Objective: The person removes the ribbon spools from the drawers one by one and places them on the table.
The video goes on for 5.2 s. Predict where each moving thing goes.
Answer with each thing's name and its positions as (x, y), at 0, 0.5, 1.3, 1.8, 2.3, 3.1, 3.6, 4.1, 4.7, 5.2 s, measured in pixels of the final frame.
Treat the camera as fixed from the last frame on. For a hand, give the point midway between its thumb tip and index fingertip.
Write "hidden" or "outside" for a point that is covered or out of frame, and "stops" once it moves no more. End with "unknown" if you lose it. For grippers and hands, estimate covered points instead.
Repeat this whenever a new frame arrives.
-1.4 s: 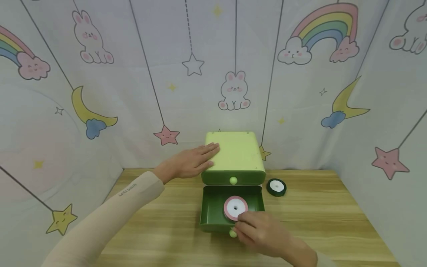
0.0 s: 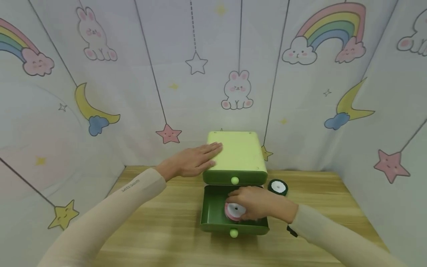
pink ribbon spool: (236, 210) (235, 210) (236, 211) (234, 212) (238, 207) (261, 200) (285, 191) (302, 184) (304, 185) (303, 188)
right hand: (230, 210) (229, 212) (229, 212) (227, 214) (231, 206) (250, 201) (273, 192) (291, 184) (294, 186) (294, 187)

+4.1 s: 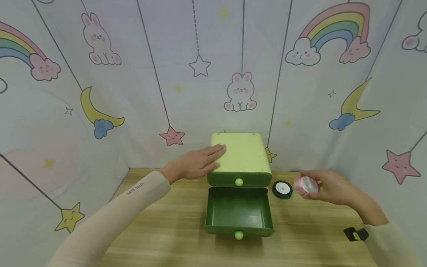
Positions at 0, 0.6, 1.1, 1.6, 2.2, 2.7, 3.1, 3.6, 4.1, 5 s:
right hand: (296, 185) (298, 187) (298, 188) (300, 189) (300, 190) (299, 186) (293, 179) (289, 174) (283, 178) (256, 208)

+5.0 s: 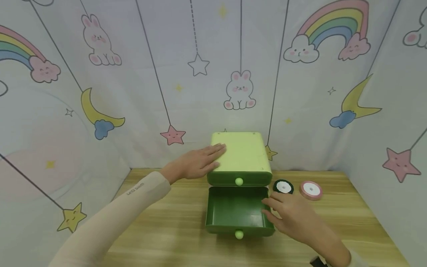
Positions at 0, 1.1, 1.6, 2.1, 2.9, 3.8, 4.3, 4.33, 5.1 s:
green drawer with round knob: (240, 212) (240, 209) (240, 209) (240, 210) (241, 204) (240, 197) (239, 193) stops
right hand: (256, 207) (233, 237) (231, 241) (232, 233) (235, 220) (234, 201) (233, 195) stops

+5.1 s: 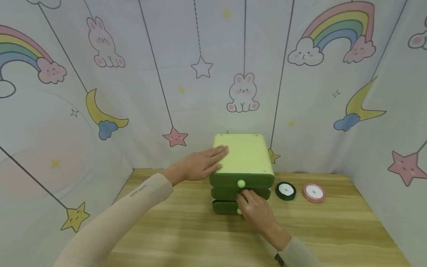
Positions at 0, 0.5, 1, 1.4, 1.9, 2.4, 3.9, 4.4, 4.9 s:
green drawer with round knob: (238, 208) (238, 208) (238, 208) (238, 208) (240, 208) (240, 208) (241, 221) (241, 224) (241, 226)
right hand: (234, 196) (233, 196) (232, 199) (235, 212) (237, 210) (237, 209) (237, 238) (234, 254) (234, 258)

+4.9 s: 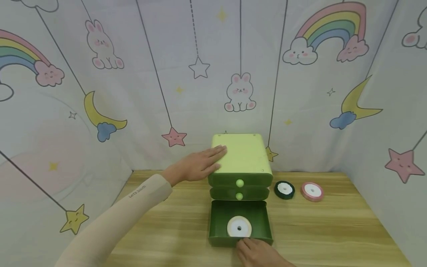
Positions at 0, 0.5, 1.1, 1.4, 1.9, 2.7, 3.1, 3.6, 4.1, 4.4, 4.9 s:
cream ribbon spool: (240, 228) (240, 228) (240, 228) (240, 228) (240, 228) (235, 229) (235, 230) (235, 230) (237, 225) (240, 224) (254, 221)
right hand: (233, 257) (232, 247) (235, 227) (237, 226) (234, 224) (232, 229) (231, 229) (231, 229) (232, 226) (234, 223) (247, 219)

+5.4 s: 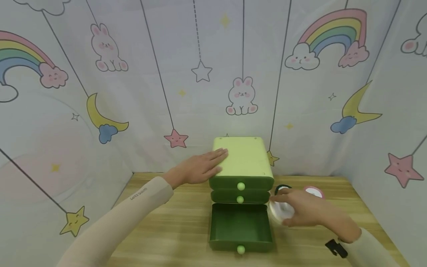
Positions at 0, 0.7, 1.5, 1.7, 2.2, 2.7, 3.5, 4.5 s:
cream ribbon spool: (282, 211) (325, 189) (339, 188) (339, 191) (338, 194) stops
right hand: (270, 210) (313, 189) (330, 186) (329, 188) (329, 190) (332, 190) (318, 177) (281, 195)

